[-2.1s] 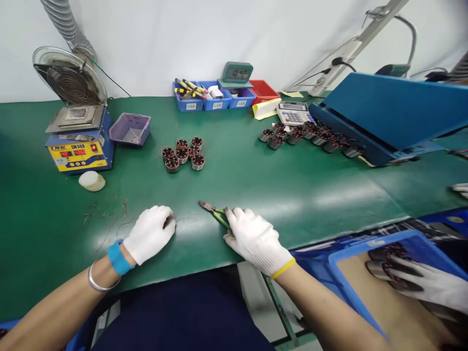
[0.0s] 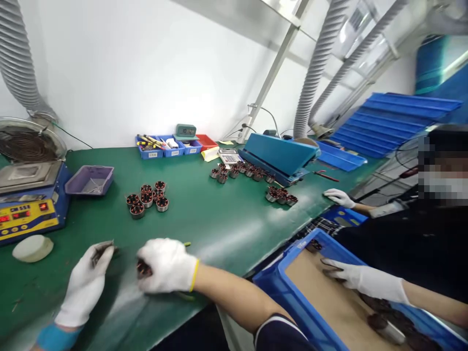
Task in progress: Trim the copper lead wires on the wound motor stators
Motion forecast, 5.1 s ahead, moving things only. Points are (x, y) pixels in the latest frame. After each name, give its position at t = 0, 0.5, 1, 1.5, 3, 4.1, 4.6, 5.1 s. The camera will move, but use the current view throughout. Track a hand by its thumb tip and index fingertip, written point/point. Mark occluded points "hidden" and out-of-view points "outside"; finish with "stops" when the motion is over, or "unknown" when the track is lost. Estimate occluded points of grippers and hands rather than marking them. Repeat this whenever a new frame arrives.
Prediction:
green-handled wire cutters: (183, 246) (183, 246) (208, 246) (206, 238) stops
copper-wound motor stator: (137, 210) (137, 210) (137, 210) (137, 210) (149, 285) (145, 289) (145, 290) (148, 294)
left hand: (115, 246)/(113, 245) (129, 247)/(126, 243) (189, 234)/(188, 220) (143, 233)/(118, 213) (155, 289)/(143, 251) (154, 292)/(146, 261) (145, 296)/(143, 259) (152, 300)/(155, 283)
right hand: (139, 280)/(147, 262) (174, 284)/(171, 247) (218, 268)/(213, 246) (211, 259)/(205, 242) (161, 297)/(162, 305) (166, 286)/(163, 286) (168, 293)/(167, 294) (178, 281)/(173, 280)

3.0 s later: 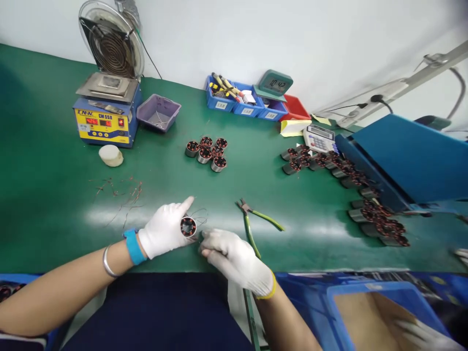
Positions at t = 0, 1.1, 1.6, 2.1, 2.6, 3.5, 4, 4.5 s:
copper-wound motor stator: (188, 227) (185, 229) (187, 230) (186, 233) (185, 233) (190, 234) (179, 240) (182, 237)
left hand: (193, 233)/(189, 197) (194, 235)/(192, 207) (189, 236)/(195, 206) (190, 241)/(195, 229) (194, 243)/(190, 228) (192, 234)/(191, 235) (198, 233)/(189, 235) (175, 253)/(188, 224)
right hand: (201, 244)/(199, 249) (204, 236)/(202, 234) (204, 242)/(203, 242) (215, 238)/(209, 234) (203, 263)/(196, 265) (203, 230)/(204, 237) (187, 257)/(193, 256) (188, 255)/(188, 225)

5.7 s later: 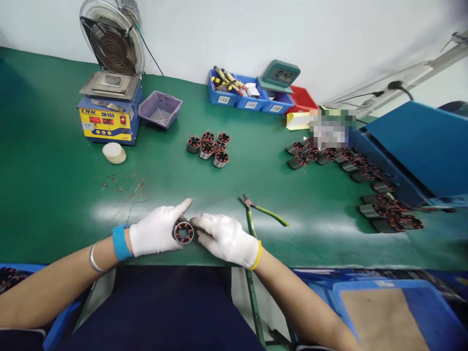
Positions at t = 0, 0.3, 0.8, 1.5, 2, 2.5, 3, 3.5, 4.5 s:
copper-wound motor stator: (184, 232) (185, 234) (185, 234) (186, 224) (179, 238) (185, 232) (191, 239) (186, 248) (186, 229)
left hand: (181, 239)/(190, 200) (185, 243)/(193, 220) (184, 238)/(191, 231) (192, 225)/(190, 228) (180, 245)/(178, 236) (185, 243)/(194, 232) (183, 223)/(187, 236) (182, 250)/(179, 241) (188, 239)/(193, 224)
right hand: (198, 235)/(190, 222) (199, 231)/(196, 226) (209, 231)/(208, 232) (198, 249)/(196, 244) (197, 239)/(189, 233) (204, 240)/(204, 248) (206, 247)/(209, 254) (201, 246)/(206, 252) (200, 233)/(199, 233)

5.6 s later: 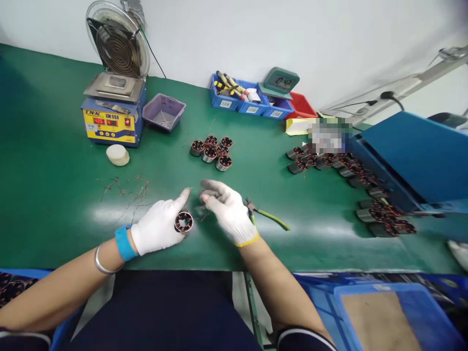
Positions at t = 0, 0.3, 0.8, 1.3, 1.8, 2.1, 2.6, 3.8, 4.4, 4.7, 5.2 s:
copper-wound motor stator: (184, 222) (184, 222) (185, 223) (185, 225) (184, 222) (183, 222) (183, 220) (185, 245) (188, 226) (186, 226) (187, 231)
left hand: (184, 229)/(189, 192) (186, 215)/(188, 215) (193, 233)/(181, 215) (188, 235)/(184, 222) (191, 230)/(183, 216) (187, 230)/(183, 216) (191, 232)/(186, 212) (187, 227)/(187, 225) (185, 230)/(188, 225) (182, 233)/(186, 229) (192, 240)/(191, 195)
right hand: (206, 200)/(203, 185) (196, 226)/(196, 203) (203, 218)/(198, 203) (196, 208)/(195, 206) (201, 241)/(195, 230) (202, 235)/(199, 221) (198, 224)/(195, 227) (205, 243)/(200, 238) (200, 228)/(203, 233) (217, 224)/(223, 210) (194, 209)/(187, 197)

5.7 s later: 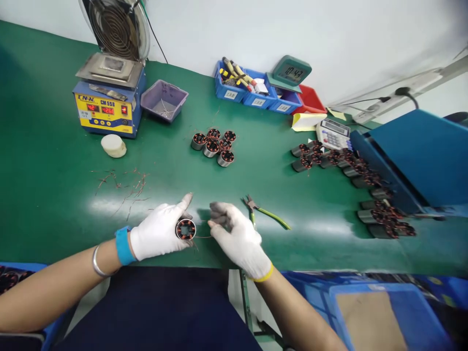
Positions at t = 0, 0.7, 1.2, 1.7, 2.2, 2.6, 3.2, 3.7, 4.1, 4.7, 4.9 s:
copper-wound motor stator: (186, 230) (186, 230) (183, 226) (188, 229) (183, 232) (196, 225) (194, 236) (192, 236) (198, 225) (190, 230) (192, 232)
left hand: (190, 241)/(192, 194) (189, 240)/(196, 198) (185, 240)/(192, 222) (185, 227)/(188, 228) (192, 247)/(201, 228) (184, 229)/(180, 221) (196, 242)/(191, 228) (198, 244)/(193, 228) (197, 241)/(202, 228) (193, 234)/(189, 223) (196, 240)/(196, 218)
right hand: (214, 226)/(208, 211) (201, 233)/(198, 230) (201, 238)/(195, 235) (206, 236)/(200, 235) (202, 239)/(198, 236) (212, 226)/(207, 226) (211, 232)/(209, 232) (205, 236)/(201, 238) (210, 236)/(211, 244) (218, 231)/(212, 234) (215, 231)/(210, 222)

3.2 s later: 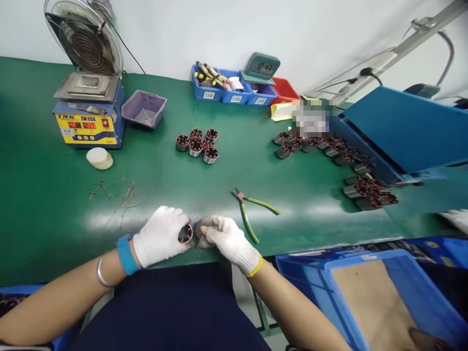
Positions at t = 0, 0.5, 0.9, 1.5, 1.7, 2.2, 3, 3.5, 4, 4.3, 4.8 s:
copper-wound motor stator: (186, 234) (184, 234) (185, 222) (182, 229) (184, 231) (181, 225) (181, 225) (186, 228) (187, 230) (191, 228) (185, 232)
left hand: (190, 240)/(184, 228) (191, 241)/(185, 227) (185, 237)/(191, 225) (186, 233)/(182, 223) (189, 239)/(187, 217) (189, 235)/(180, 222) (188, 231)/(177, 223) (183, 238)/(188, 222) (147, 227)/(142, 234) (180, 241)/(173, 202) (193, 235)/(185, 228)
right hand: (202, 228)/(201, 229) (197, 233)/(194, 236) (200, 232)/(202, 239) (209, 227)/(204, 231) (205, 226)/(200, 218) (203, 230)/(198, 220) (203, 220)/(197, 212) (196, 241)/(196, 211) (183, 237)/(183, 214) (204, 244)/(208, 230) (208, 210)/(195, 212)

